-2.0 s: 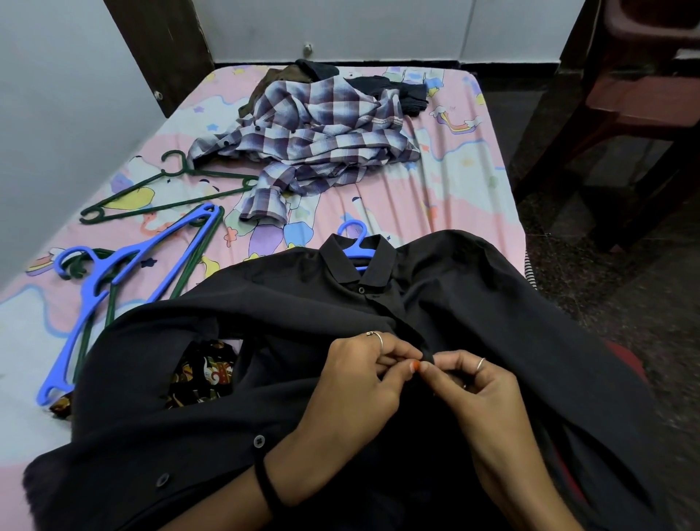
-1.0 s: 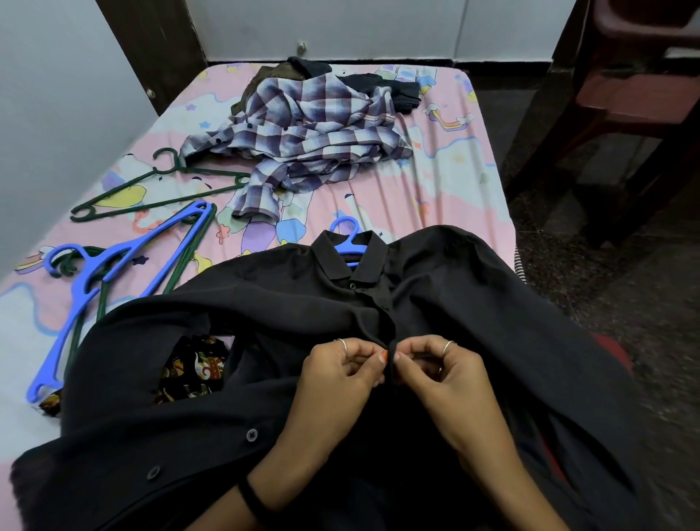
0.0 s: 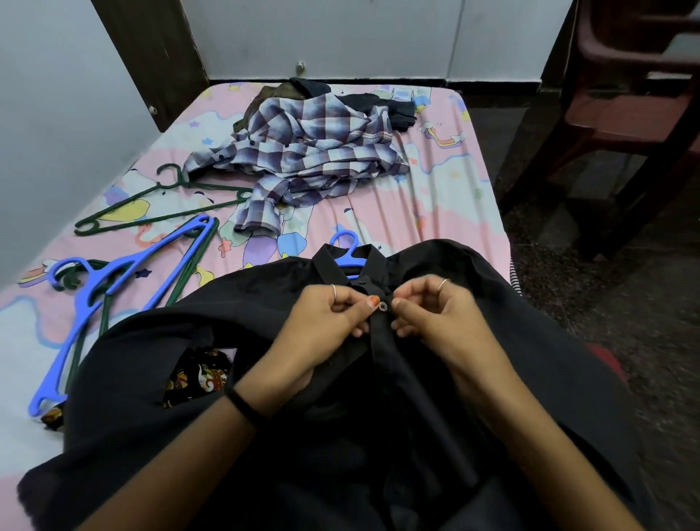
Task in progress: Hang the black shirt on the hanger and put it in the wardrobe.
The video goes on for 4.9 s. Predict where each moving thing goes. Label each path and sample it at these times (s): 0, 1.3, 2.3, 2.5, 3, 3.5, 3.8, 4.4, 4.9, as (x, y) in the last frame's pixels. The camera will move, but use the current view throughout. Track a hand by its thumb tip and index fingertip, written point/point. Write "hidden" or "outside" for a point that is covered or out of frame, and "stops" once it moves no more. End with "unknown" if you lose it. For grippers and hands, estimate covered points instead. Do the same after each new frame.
black shirt: (355, 389) (346, 362) (347, 368) (348, 369) (345, 378) (346, 384) (352, 389) (357, 398) (361, 392)
left hand: (375, 300)/(379, 311) (357, 280)/(360, 295) (343, 367)/(333, 362) (340, 375)/(334, 370) (312, 429)/(310, 404) (330, 361)/(327, 363) (366, 340)/(369, 330) (365, 335)/(375, 319) (367, 324)/(377, 308)
right hand: (392, 299)/(395, 297) (396, 326)/(395, 303) (388, 361)/(384, 354) (386, 370)/(382, 362) (386, 376)/(387, 372) (385, 370)/(390, 371) (372, 345)/(388, 351) (367, 335)/(377, 339) (388, 322)/(372, 327)

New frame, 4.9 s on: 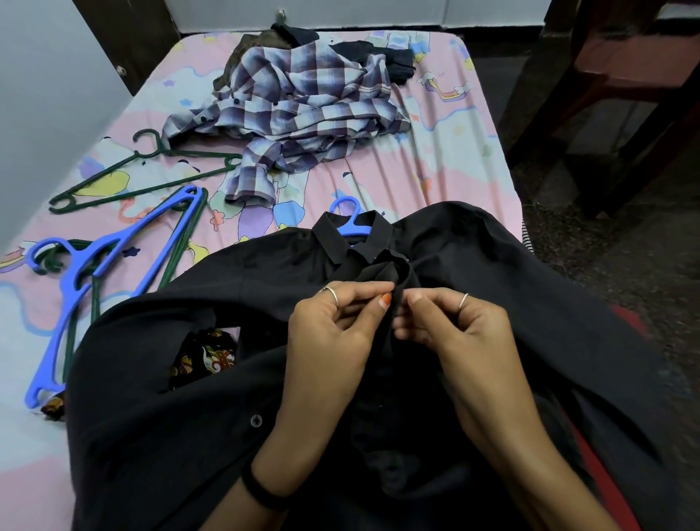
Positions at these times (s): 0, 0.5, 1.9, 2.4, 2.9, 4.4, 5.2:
black shirt: (383, 372) (387, 371) (366, 362) (363, 377) (367, 382) (380, 395) (386, 400)
left hand: (386, 298)/(396, 281) (388, 300)/(398, 284) (390, 227)/(391, 225) (341, 327)/(349, 317) (356, 348)/(357, 344) (400, 333)/(407, 323) (399, 329)/(402, 312)
right hand: (408, 295)/(392, 302) (390, 296)/(391, 305) (394, 332)/(398, 319) (430, 335)/(413, 311) (422, 327)/(423, 320) (422, 332)/(420, 338) (409, 326)/(402, 328)

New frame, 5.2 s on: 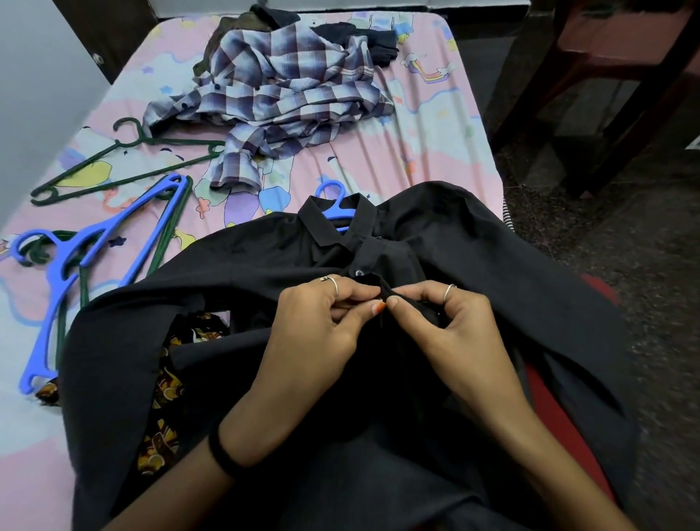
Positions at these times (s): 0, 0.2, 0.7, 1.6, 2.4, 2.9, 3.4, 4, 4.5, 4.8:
black shirt: (366, 367) (366, 367) (372, 369) (367, 355) (358, 357) (360, 364) (362, 367) (386, 386) (369, 375) (366, 373)
left hand: (378, 301)/(381, 285) (374, 298)/(377, 282) (378, 307)/(386, 292) (378, 268)/(362, 265) (358, 290)/(354, 294) (353, 342)/(351, 335) (371, 328)/(370, 312) (393, 335)/(403, 324) (386, 319)/(388, 307) (384, 319)/(387, 306)
right hand: (387, 297)/(381, 299) (406, 276)/(378, 303) (385, 303)/(382, 310) (386, 271)/(387, 272) (402, 308)/(406, 316) (417, 331)/(395, 320) (413, 339)/(416, 340) (396, 324)/(405, 318) (393, 311)/(382, 315) (388, 314)/(381, 316)

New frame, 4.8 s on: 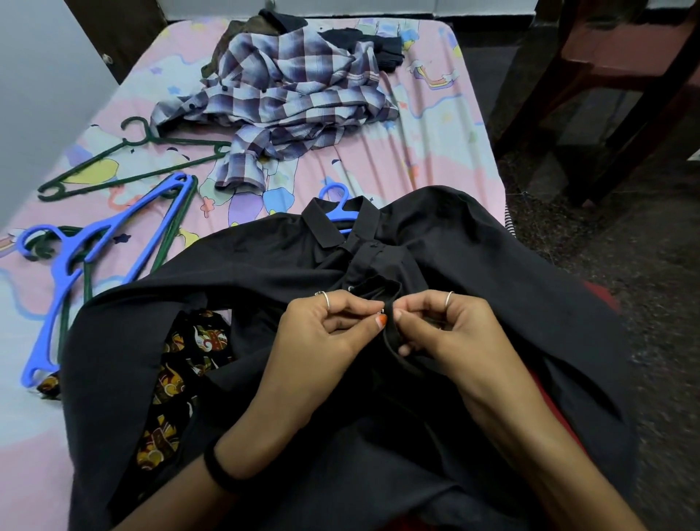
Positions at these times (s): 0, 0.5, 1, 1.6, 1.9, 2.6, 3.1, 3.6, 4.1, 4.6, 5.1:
black shirt: (366, 372) (369, 368) (374, 365) (353, 362) (348, 356) (342, 332) (332, 270) outside outside outside outside
blue plastic hanger: (340, 214) (340, 214) (340, 214) (340, 214) (340, 214) (338, 213) (366, 105) hidden hidden hidden outside
left hand: (386, 319)/(389, 307) (388, 303)/(385, 298) (366, 292)/(354, 289) (349, 308)/(345, 304) (317, 264)/(314, 272) (243, 248)/(221, 244) (207, 154)/(199, 164) unknown
right hand: (390, 314)/(383, 316) (381, 304)/(382, 309) (379, 298)/(378, 300) (359, 356)/(377, 357) (371, 293)/(395, 306) (345, 221)/(351, 210) (379, 129)/(389, 106) unknown

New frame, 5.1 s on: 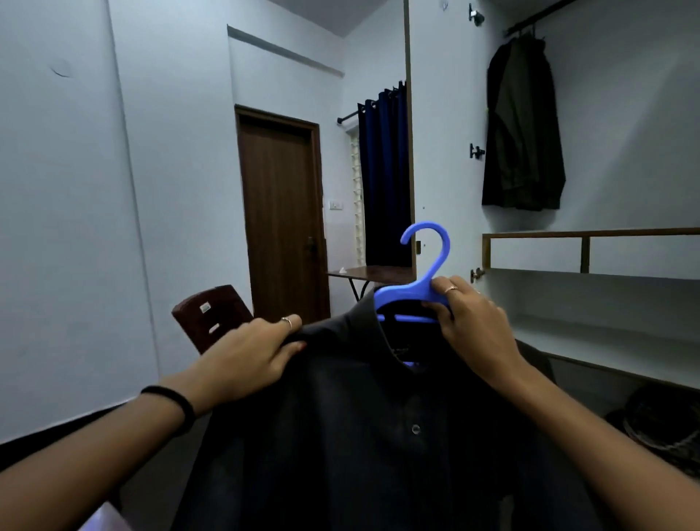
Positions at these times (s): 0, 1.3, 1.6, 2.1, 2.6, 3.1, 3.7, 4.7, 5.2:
black shirt: (377, 432) (470, 123) (475, 135) (530, 121) (552, 126) (540, 129) (536, 119) (515, 116) (527, 127)
blue plastic hanger: (418, 290) outside outside (534, 5) (560, 42) (550, 65) (557, 62) (552, 49) (548, 66)
left hand: (307, 340)/(305, 332) (415, 44)/(403, 61) (440, 59)/(428, 75) (501, 50)/(482, 69) (527, 69)/(524, 73) (528, 72)/(518, 76) (537, 58)/(529, 60) (528, 45)/(518, 38) (553, 76)/(554, 67)
right hand: (430, 301)/(430, 283) (512, 16)/(513, 20) (517, 33)/(524, 33) (554, 46)/(562, 33) (576, 60)/(585, 47) (550, 92)/(563, 70) (555, 84)/(562, 64) (562, 95)/(564, 82) (568, 114)/(571, 103)

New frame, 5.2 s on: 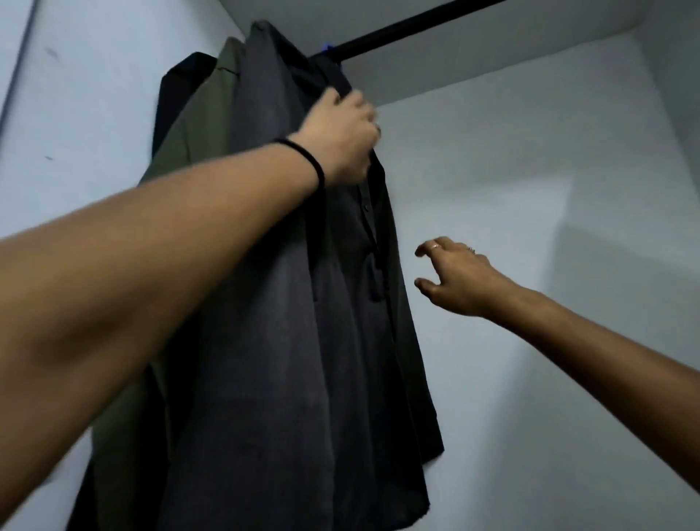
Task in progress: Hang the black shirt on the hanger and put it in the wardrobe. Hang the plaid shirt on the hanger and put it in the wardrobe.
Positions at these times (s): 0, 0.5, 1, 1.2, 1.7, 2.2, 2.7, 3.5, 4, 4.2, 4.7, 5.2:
left hand: (365, 152)/(363, 129) (372, 329)/(374, 305) (363, 330)/(370, 306) (363, 336)/(366, 313) (362, 360)/(364, 331) (477, 380)/(465, 352) unknown
right hand: (415, 277)/(417, 246) (431, 469)/(445, 469) (404, 493)/(410, 460) (393, 514)/(375, 479) (414, 519)/(404, 468) (541, 477)/(544, 436) unknown

